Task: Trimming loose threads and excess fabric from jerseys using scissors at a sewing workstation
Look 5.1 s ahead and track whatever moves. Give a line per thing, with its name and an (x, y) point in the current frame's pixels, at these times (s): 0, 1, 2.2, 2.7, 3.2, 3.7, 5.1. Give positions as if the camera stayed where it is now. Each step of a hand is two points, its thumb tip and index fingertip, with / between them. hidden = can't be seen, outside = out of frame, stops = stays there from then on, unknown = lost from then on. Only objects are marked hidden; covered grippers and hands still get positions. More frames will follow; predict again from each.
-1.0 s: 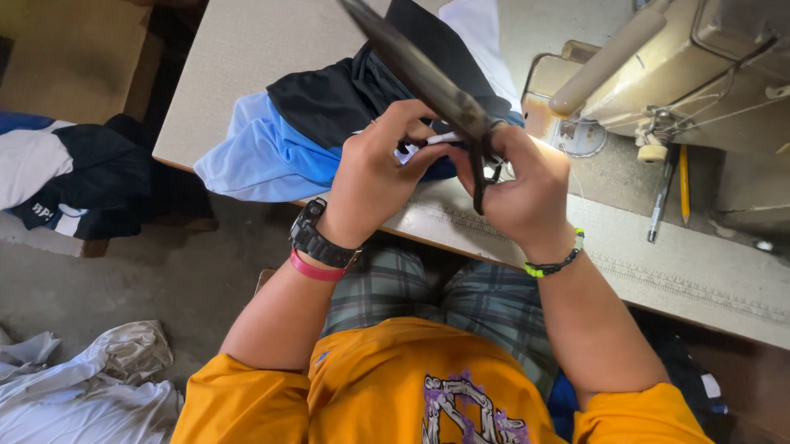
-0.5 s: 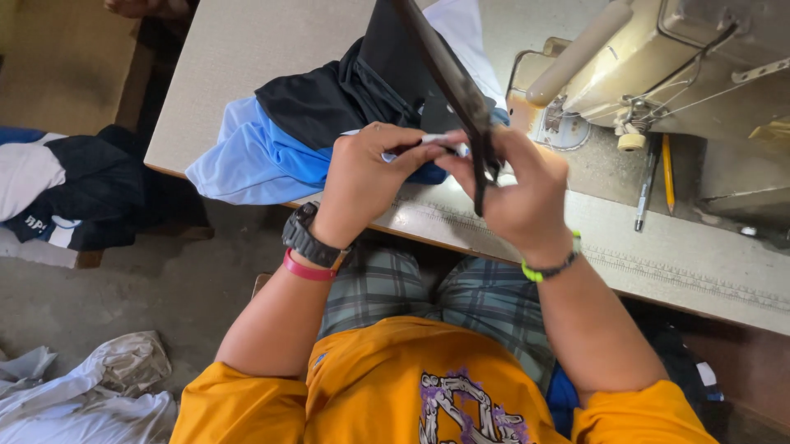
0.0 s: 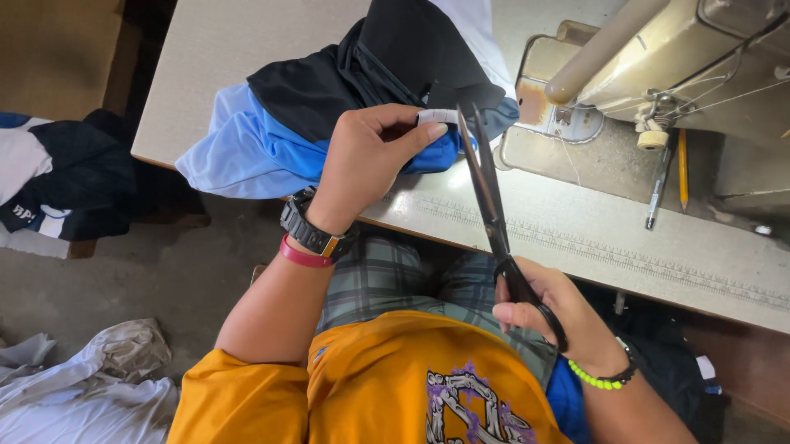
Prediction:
large black-handled scissors: (499, 241) (486, 240) (501, 249) (506, 255) (507, 253) (709, 285) (736, 218)
black, blue and white jersey: (346, 94) (346, 90) (345, 90) (346, 88) (347, 91) (367, 102) (373, 113)
left hand: (438, 129)/(432, 116) (432, 132)/(432, 114) (423, 128)/(439, 119) (422, 136)/(441, 121) (435, 132)/(441, 115) (445, 170)/(438, 166) (440, 204)/(429, 204)
right hand: (489, 311)/(496, 305) (485, 314)/(492, 309) (505, 327)/(526, 333) (507, 321)/(538, 331) (507, 327)/(537, 330) (672, 341)/(690, 368) (463, 205)/(464, 201)

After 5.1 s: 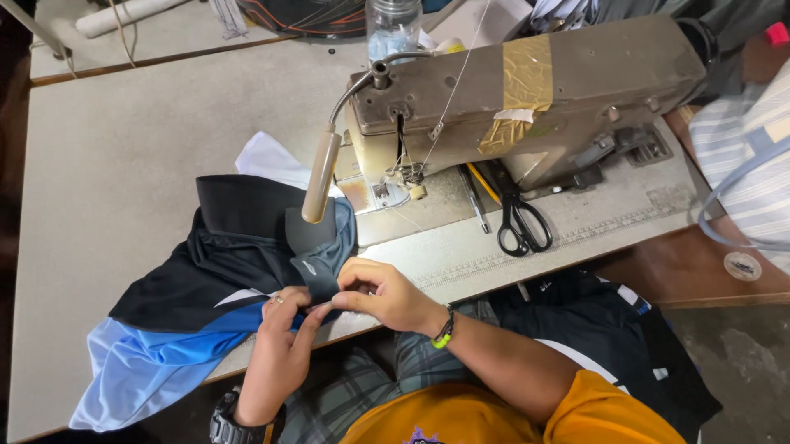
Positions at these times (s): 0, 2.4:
left hand: (322, 310)/(315, 315) outside
right hand: (335, 302)/(337, 297) (374, 246)/(373, 244)

